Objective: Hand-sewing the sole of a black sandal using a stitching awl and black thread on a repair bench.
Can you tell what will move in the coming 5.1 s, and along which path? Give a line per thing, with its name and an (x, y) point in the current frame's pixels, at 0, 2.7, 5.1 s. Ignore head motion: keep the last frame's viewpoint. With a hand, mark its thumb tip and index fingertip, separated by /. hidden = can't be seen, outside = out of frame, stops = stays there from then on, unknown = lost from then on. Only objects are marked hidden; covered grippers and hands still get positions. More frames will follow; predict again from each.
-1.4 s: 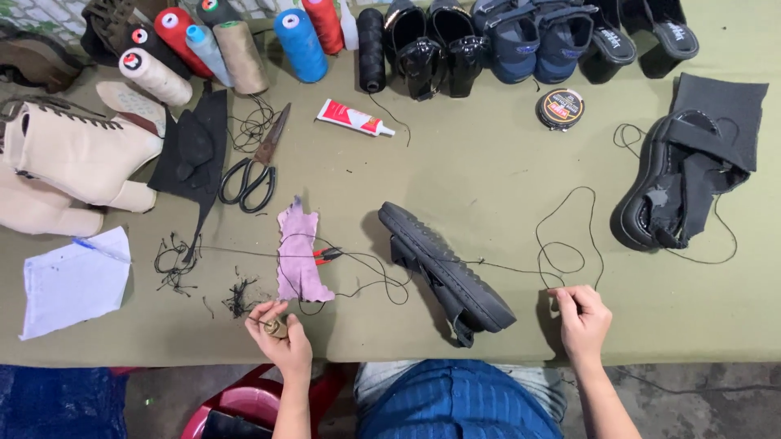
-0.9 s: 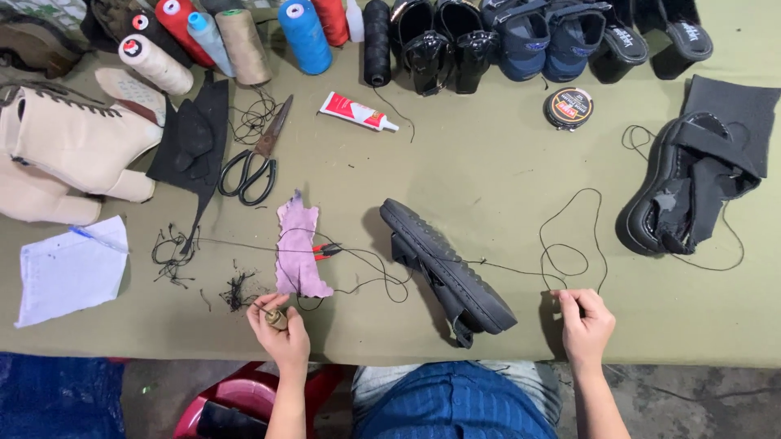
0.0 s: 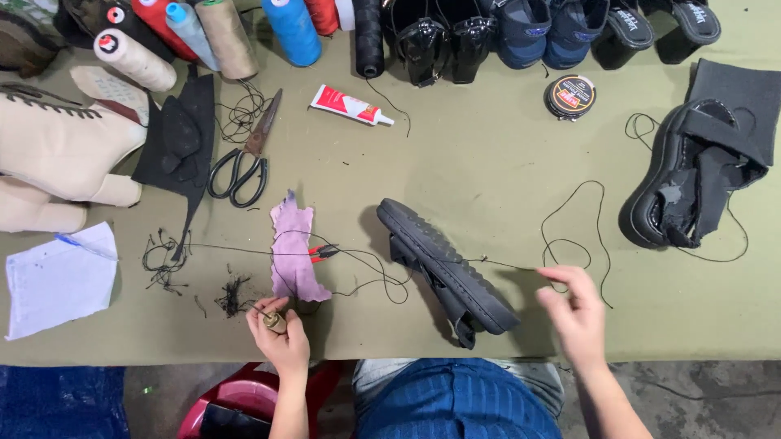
wooden-handled stitching awl: (273, 321) (389, 312) hidden
long black sewing thread: (564, 250) (577, 239) (583, 233)
left hand: (288, 314)/(286, 302) (410, 315)/(395, 274) unknown
right hand: (543, 290)/(539, 274) (673, 254)/(683, 248) (623, 274)/(613, 288)

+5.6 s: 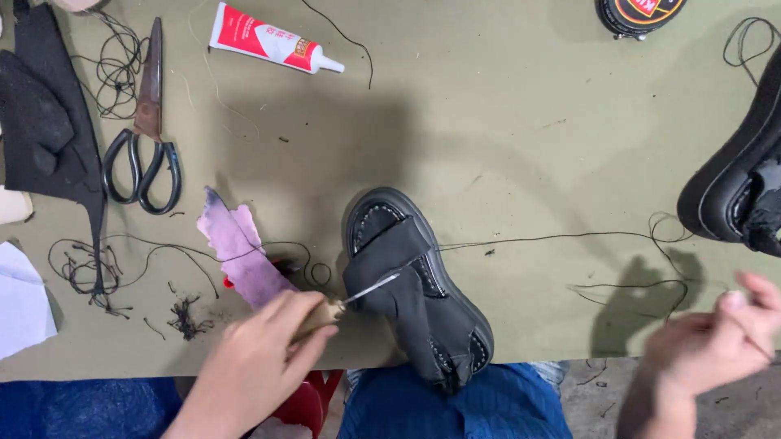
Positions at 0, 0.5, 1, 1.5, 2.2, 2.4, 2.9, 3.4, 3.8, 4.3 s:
black thick-soled strap sandal: (416, 288) (416, 288) (411, 285) (409, 285) (403, 281) stops
wooden-handled stitching awl: (332, 310) (367, 303) (376, 298) (379, 294) (382, 288) (383, 288) (385, 284) (392, 281) (393, 281) (402, 279)
left hand: (328, 337)/(328, 314) (359, 325)/(357, 306) (364, 324)/(362, 291) (369, 318)/(368, 286) (378, 309)/(376, 275) (382, 303)/(377, 277) (379, 299)/(381, 271) (388, 295)/(387, 269) (388, 297)/(385, 270) (398, 296)/(390, 267)
right hand: (729, 298)/(711, 306) (678, 302)/(702, 296) (445, 319)/(444, 277) (445, 314)/(444, 277) (450, 309)/(451, 263) stops

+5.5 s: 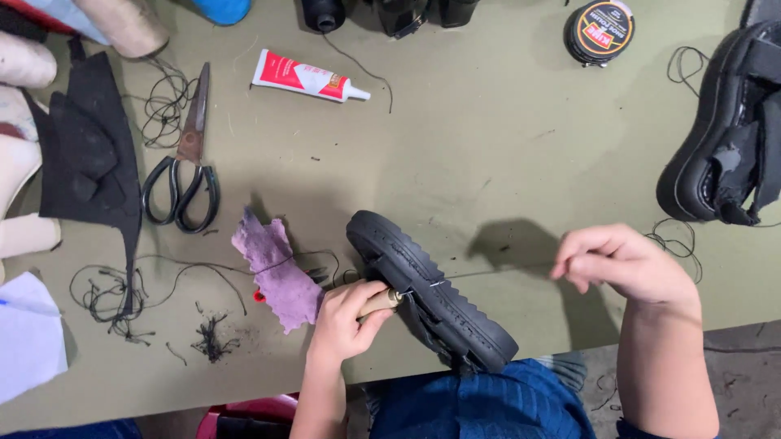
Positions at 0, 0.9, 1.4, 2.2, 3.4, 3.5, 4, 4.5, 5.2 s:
black thick-soled strap sandal: (430, 293) (436, 293) (435, 293) (436, 292) (453, 268) (452, 268) (468, 266) (465, 271) (464, 274)
wooden-handled stitching awl: (389, 298) (396, 296) (397, 297) (396, 296) (429, 276) (428, 276) (432, 279) (429, 287) (425, 296)
long black sewing thread: (555, 267) (571, 237) (569, 242) (570, 246) (609, 255) stops
left hand: (389, 306)/(384, 289) (398, 303)/(393, 287) (399, 303)/(393, 287) (396, 304)/(393, 289) (422, 285)/(432, 281) (422, 286)/(432, 281) (425, 290)/(438, 291) (427, 306)/(433, 294) (424, 318)/(424, 296)
right hand: (569, 267)/(556, 278) (475, 255)/(464, 253) (457, 289)/(459, 289) (462, 287)/(469, 295) (503, 257)/(476, 253) (501, 262)/(474, 250) (466, 275)/(477, 240) (463, 276)/(475, 245) (465, 277)/(475, 249)

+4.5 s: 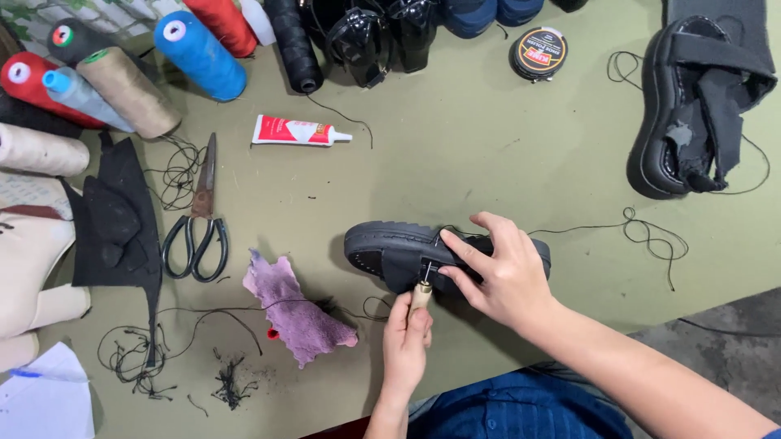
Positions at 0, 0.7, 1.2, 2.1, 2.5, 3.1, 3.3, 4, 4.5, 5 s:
black thick-soled strap sandal: (444, 260) (444, 262) (447, 241) (442, 253) (443, 253) (442, 256) (441, 256) (442, 255) (439, 255) (435, 258)
wooden-handled stitching awl: (422, 291) (420, 300) (416, 317) (439, 330) (435, 318) (421, 317) (424, 318) (413, 314) (408, 314) (411, 321)
left hand: (423, 308)/(428, 299) (422, 319)/(420, 301) (418, 338)/(415, 323) (447, 350)/(445, 340) (444, 334)/(450, 332) (430, 330)/(433, 330) (431, 332)/(432, 331) (417, 327)/(422, 326) (411, 327)/(413, 323) (418, 340)/(402, 322)
right hand: (445, 265)/(447, 233) (446, 266)/(447, 236) (452, 237)/(452, 208) (450, 259)/(452, 216) (449, 257)/(448, 215) (449, 260)/(446, 217) (449, 260)/(447, 218) (449, 259)/(447, 217) (448, 258)/(446, 217) (435, 257)/(461, 205)

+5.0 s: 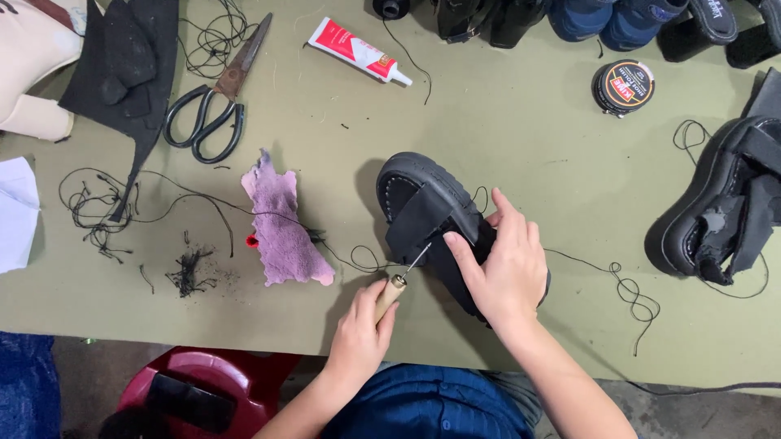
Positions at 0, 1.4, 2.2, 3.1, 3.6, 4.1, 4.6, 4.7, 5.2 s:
black thick-soled strap sandal: (450, 235) (445, 238) (449, 238) (450, 239) (453, 243) (452, 245) (455, 252) stops
wooden-handled stitching awl: (394, 287) (397, 304) (389, 274) (380, 316) (379, 273) (377, 226) (376, 174) (397, 167) (382, 190)
long black sewing thread: (586, 262) (586, 262) (586, 262) (583, 264) (582, 263) (581, 262) (586, 264) (587, 264) (609, 267)
left hand: (393, 307)/(385, 284) (393, 325)/(387, 304) (384, 291)/(381, 268) (373, 327)/(379, 304) unknown
right hand: (453, 234)/(497, 196) (472, 237)/(499, 205) (474, 240)/(499, 206) (475, 241)/(499, 208) (476, 244)/(503, 207) (473, 247)/(498, 210) (478, 263)/(521, 215) (491, 257)/(533, 205) (479, 236)/(476, 232)

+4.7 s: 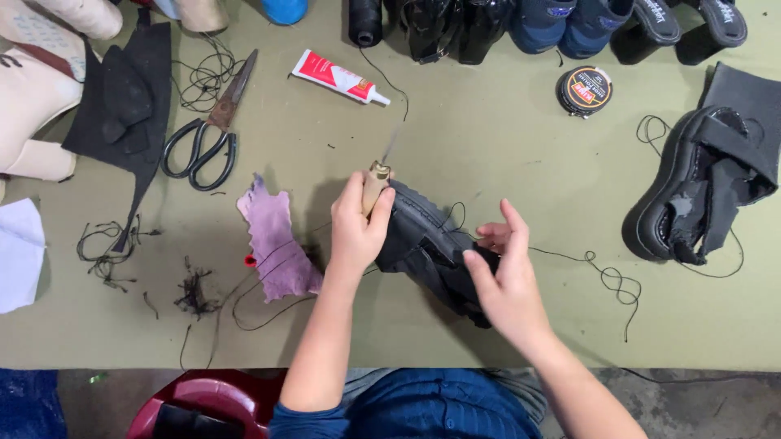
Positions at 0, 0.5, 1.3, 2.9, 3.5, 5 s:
black thick-soled strap sandal: (437, 252) (441, 254) (440, 252) (441, 260) (430, 282) (431, 275)
wooden-handled stitching awl: (377, 178) (365, 201) (371, 198) (365, 205) (365, 213) (365, 216)
long black sewing thread: (567, 256) (583, 256) (515, 230) (595, 274) (582, 254) (568, 192)
left hand: (388, 190)/(383, 181) (384, 195)/(385, 183) (394, 196)/(394, 184) (388, 201)/(391, 192) (394, 212)/(404, 210) (400, 214)/(409, 208)
right hand: (472, 255)/(506, 204) (460, 237)/(457, 233) (538, 225)/(523, 234) outside/(779, 306) (758, 217)/(750, 238) (493, 250)/(483, 284)

